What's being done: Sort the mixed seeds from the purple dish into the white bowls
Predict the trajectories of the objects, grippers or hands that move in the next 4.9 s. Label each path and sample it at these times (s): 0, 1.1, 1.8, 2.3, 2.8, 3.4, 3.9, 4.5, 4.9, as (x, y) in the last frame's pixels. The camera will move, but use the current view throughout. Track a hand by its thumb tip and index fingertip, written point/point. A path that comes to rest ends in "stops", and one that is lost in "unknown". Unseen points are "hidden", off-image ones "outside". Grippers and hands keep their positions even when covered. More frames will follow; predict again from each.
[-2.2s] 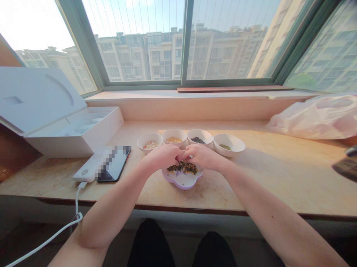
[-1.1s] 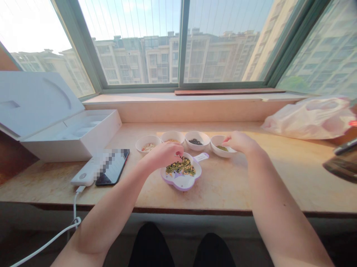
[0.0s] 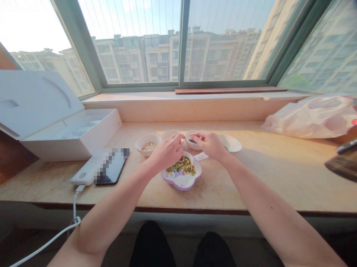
yellow soybean: hidden (184, 161) (172, 137) hidden hidden hidden hidden hidden hidden
green mung bean: hidden hidden hidden hidden (171, 160) (214, 130) (223, 137) hidden hidden
left hand: (181, 148)/(186, 142) (180, 162)/(182, 166) (171, 140)/(175, 139) (173, 139)/(177, 136) (173, 140)/(177, 138) (181, 163)/(188, 163) (180, 168)/(184, 170) (180, 163)/(185, 171) (179, 161)/(191, 163)
right hand: (192, 137)/(189, 140) (195, 139)/(191, 136) (176, 173)/(173, 165) (171, 169)/(169, 167) (173, 163)/(172, 167) (216, 130)/(213, 133) (225, 141)/(222, 141) (218, 140)/(220, 142) (219, 138)/(220, 141)

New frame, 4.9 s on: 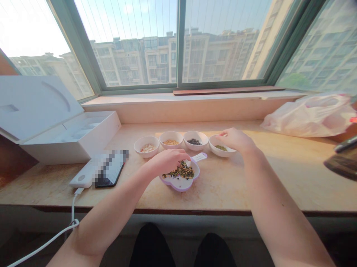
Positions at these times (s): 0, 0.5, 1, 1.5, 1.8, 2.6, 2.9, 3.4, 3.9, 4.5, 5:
black bean: hidden hidden (183, 152) (193, 137) hidden hidden hidden hidden hidden hidden hidden
black bean: hidden hidden hidden hidden hidden hidden hidden (182, 151) (183, 150) (195, 136) hidden
left hand: (177, 162)/(189, 164) (180, 157)/(192, 155) (184, 152)/(194, 148) (173, 156)/(179, 160) (174, 170)/(175, 173) (175, 160)/(187, 164) (177, 157)/(189, 158) (183, 153)/(192, 148) (184, 151)/(190, 142) (183, 175)/(189, 174) (180, 167)/(186, 173)
right hand: (217, 139)/(218, 141) (211, 134)/(211, 136) (179, 155)/(185, 158) (194, 138)/(190, 138) (195, 138)/(191, 136) (191, 141)/(188, 140) (191, 140)/(188, 139) (179, 155)/(187, 161) (181, 151)/(189, 158) (196, 137)/(194, 137) (192, 140)/(191, 140)

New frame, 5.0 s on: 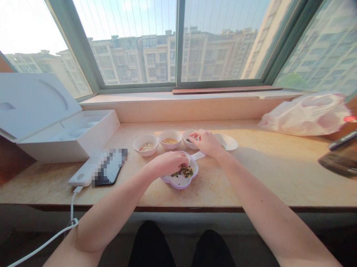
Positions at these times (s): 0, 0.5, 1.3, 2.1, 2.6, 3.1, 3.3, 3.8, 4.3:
black bean: hidden hidden hidden hidden (171, 158) (172, 153) (181, 143) (193, 136) hidden
left hand: (179, 165)/(185, 172) (177, 161)/(190, 163) (167, 136)/(171, 135) (160, 132)/(165, 126) (164, 136)/(169, 129) (167, 138)/(172, 135) (171, 142)/(174, 143) (180, 176)/(189, 169) (177, 163)/(183, 170)
right hand: (191, 139)/(190, 138) (189, 140)/(188, 139) (170, 177)/(172, 166) (177, 164)/(172, 168) (178, 161)/(169, 163) (177, 159)/(169, 160) (183, 145)/(178, 145) (195, 137)/(191, 136) (191, 138)/(189, 137)

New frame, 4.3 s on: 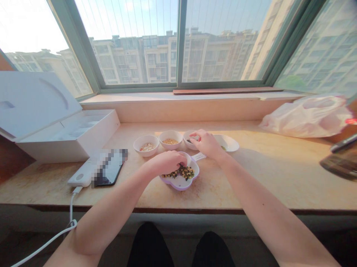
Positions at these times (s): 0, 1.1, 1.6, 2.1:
black bean: hidden (181, 148) (193, 137) hidden
left hand: (177, 164)/(184, 171) (183, 148)/(186, 148) (172, 161)/(177, 165) (175, 162)/(179, 170)
right hand: (192, 139)/(189, 138) (179, 150)/(182, 155) (194, 137)/(188, 137) (194, 139)/(189, 137)

